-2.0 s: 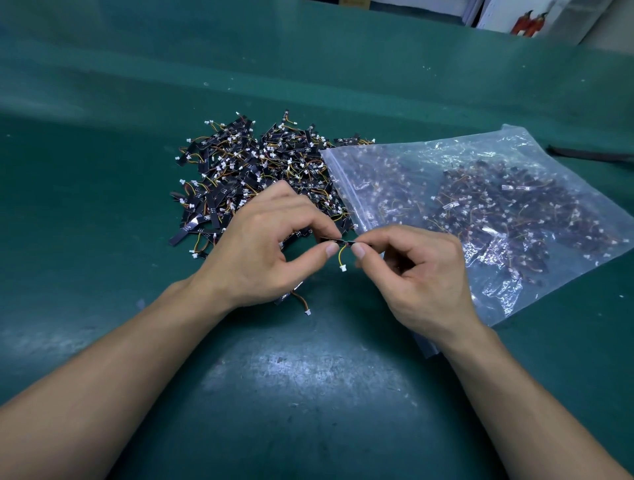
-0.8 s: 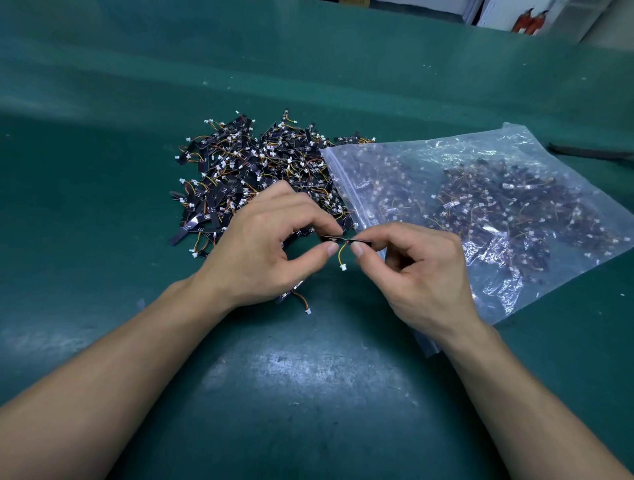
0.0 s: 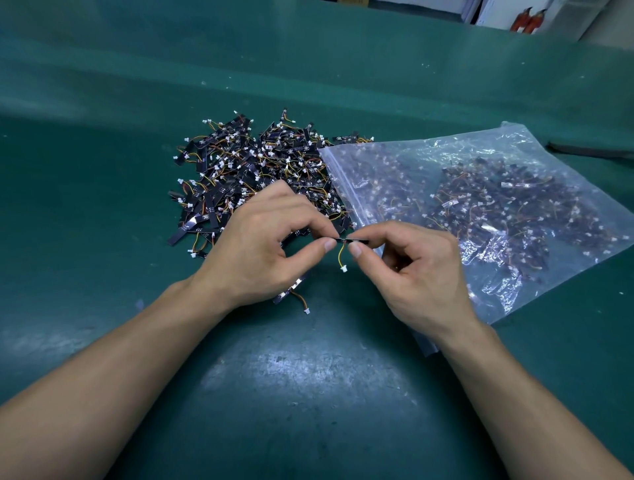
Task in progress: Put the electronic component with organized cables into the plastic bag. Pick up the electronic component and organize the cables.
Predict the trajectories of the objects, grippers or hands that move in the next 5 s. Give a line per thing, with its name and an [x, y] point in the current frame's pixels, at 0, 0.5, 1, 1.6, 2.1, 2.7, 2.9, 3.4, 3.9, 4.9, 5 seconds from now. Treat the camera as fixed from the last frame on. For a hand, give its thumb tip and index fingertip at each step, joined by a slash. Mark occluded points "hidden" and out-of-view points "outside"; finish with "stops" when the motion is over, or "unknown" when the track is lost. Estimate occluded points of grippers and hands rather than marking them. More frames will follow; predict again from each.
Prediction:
black electronic component with yellow wires: [345, 240] [344, 238] [345, 240] [344, 239] [345, 239] [346, 239] [346, 239] [343, 238] [370, 231] hidden hidden
clear plastic zip bag of components: [473, 216] [473, 216] [473, 216] [473, 216] [473, 216] [473, 216] [473, 216] [472, 216] [488, 216] stops
left hand: [329, 239]/[329, 239] [330, 239]/[330, 237] [333, 241]/[331, 237] [331, 241]/[329, 239] [332, 242]/[330, 238] [332, 241]/[328, 239] [331, 238]/[325, 239] [327, 238]/[322, 240] [353, 228]/[348, 229] [411, 211]/[393, 222] [402, 219]/[384, 225]
right hand: [354, 244]/[350, 238] [354, 242]/[352, 239] [354, 242]/[352, 243] [355, 242]/[354, 244] [356, 242]/[353, 243] [354, 243]/[352, 242] [353, 245]/[352, 238] [373, 241]/[368, 223] [407, 226]/[398, 221] [426, 215]/[415, 199] [414, 221]/[402, 210]

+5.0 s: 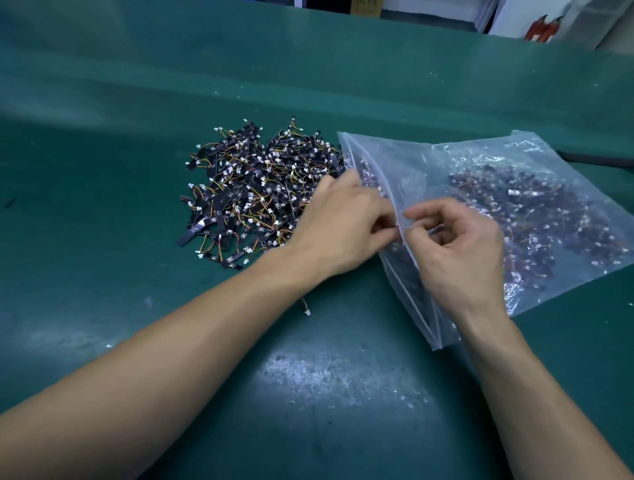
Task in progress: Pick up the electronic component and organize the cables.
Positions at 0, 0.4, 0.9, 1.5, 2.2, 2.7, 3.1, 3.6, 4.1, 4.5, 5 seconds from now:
black electronic component with yellow wires: [291, 291] [291, 291] [301, 271] [338, 249] [338, 251] [336, 251] [336, 259] [336, 262] [339, 253] [337, 258] [335, 260]
clear plastic zip bag of components: [483, 220] [469, 221] stops
left hand: [403, 225]/[385, 230] [315, 272]/[311, 259] [312, 272]/[314, 259] [330, 251]/[317, 245] [328, 252]/[325, 243] [328, 249]/[323, 249] [335, 260]/[330, 252] [332, 261]/[324, 262] [326, 251]/[324, 252] [330, 253]/[328, 249] [331, 251]/[325, 252]
right hand: [415, 227]/[403, 216] [368, 245]/[366, 249] [357, 253]/[355, 256] [350, 255]/[351, 259] [349, 256]/[350, 257] [347, 254]/[346, 255] [344, 264]/[344, 267] [340, 264]/[339, 262] [348, 256]/[348, 258] [344, 261]/[345, 265] [343, 263]/[343, 267]

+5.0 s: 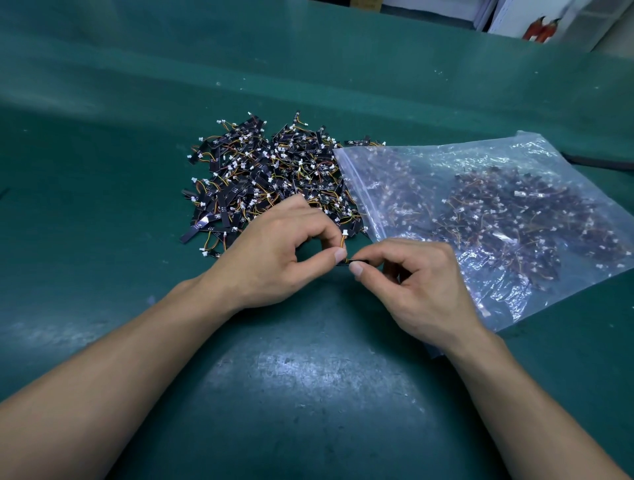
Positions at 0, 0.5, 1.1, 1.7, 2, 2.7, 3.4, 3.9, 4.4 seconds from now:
right hand: [354, 264]/[353, 267] [359, 256]/[357, 255] [361, 256]/[361, 261] [359, 255]/[359, 259] stops

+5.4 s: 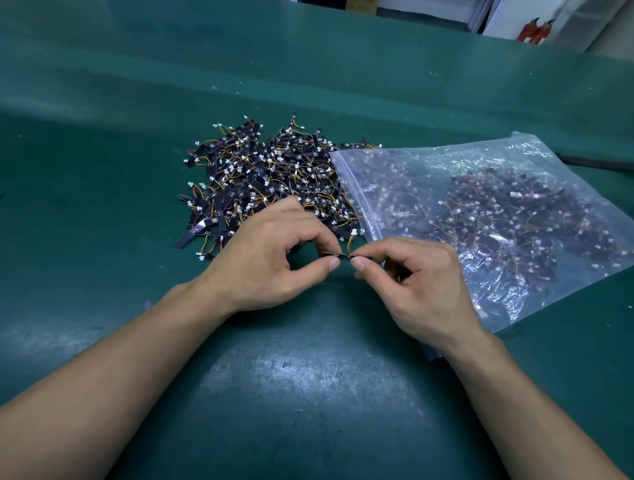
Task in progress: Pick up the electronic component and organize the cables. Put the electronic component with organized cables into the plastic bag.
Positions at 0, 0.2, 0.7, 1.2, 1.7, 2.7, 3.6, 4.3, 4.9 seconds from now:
black electronic component with yellow wires: [346, 255] [346, 256] [346, 256] [347, 254] [347, 254] [345, 256] [384, 233] hidden hidden
clear plastic zip bag of components: [479, 224] [479, 224] [479, 224] [479, 224] [479, 224] [479, 224] [510, 227] [510, 227] [475, 223]
left hand: [335, 258]/[333, 255] [334, 256]/[330, 255] [335, 257]/[333, 255] [333, 255]/[329, 255] [332, 253]/[328, 255] [331, 256]/[329, 254] [381, 227]/[365, 231] [430, 220]/[413, 241] [328, 214]/[324, 213]
right hand: [356, 258]/[353, 261] [355, 261]/[351, 258] [357, 257]/[354, 262] [357, 257]/[355, 261] [356, 260]/[354, 254] [357, 259]/[355, 263] [434, 223]/[425, 208] [438, 219]/[436, 202] [381, 241]/[380, 237]

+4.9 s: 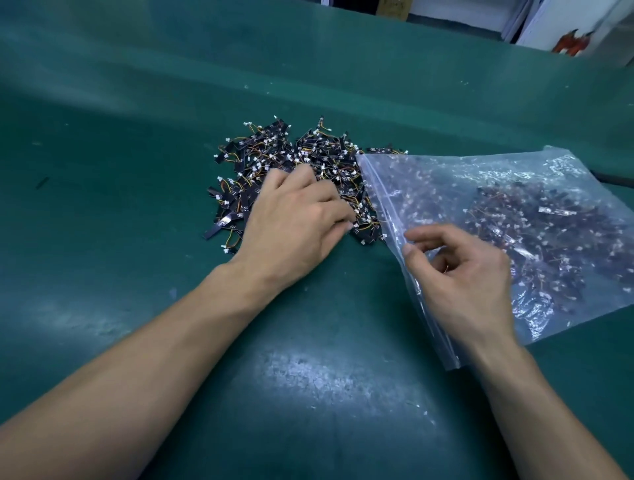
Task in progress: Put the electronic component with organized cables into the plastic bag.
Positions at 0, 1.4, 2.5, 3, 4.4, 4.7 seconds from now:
left hand: [353, 217]/[348, 215] [364, 227]/[365, 224] [366, 241]/[363, 239] [363, 240]/[364, 238] [367, 238]/[362, 242] [368, 239]/[364, 244]
right hand: [404, 247]/[404, 243] [394, 247]/[390, 230] [389, 252]/[394, 234] [388, 250]/[393, 232] [387, 250]/[392, 240] [390, 249]/[391, 247]

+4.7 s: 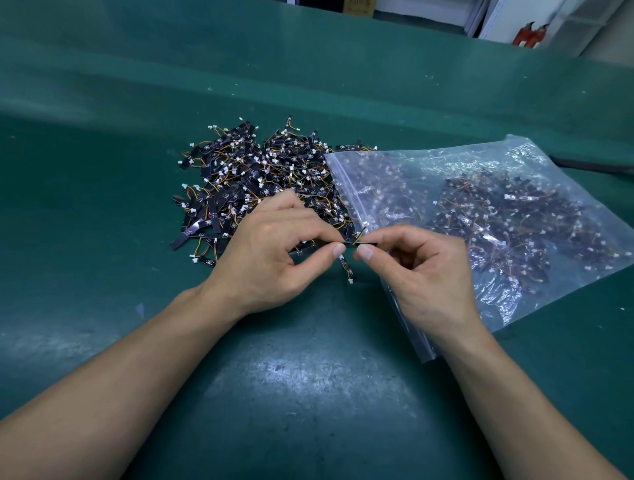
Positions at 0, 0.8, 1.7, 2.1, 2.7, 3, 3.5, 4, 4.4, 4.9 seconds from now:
left hand: [339, 238]/[335, 243] [338, 243]/[337, 245] [338, 239]/[333, 246] [340, 242]/[336, 246] [341, 251]/[344, 235] [343, 241]/[338, 241] [345, 244]/[338, 242] [342, 246]/[339, 245] [341, 240]/[336, 242] [337, 243]/[333, 245]
right hand: [360, 247]/[361, 244] [360, 245]/[358, 253] [358, 248]/[356, 255] [360, 250]/[357, 260] [366, 246]/[360, 258] [365, 248]/[362, 247] [358, 253]/[362, 257] [356, 254]/[360, 259] stops

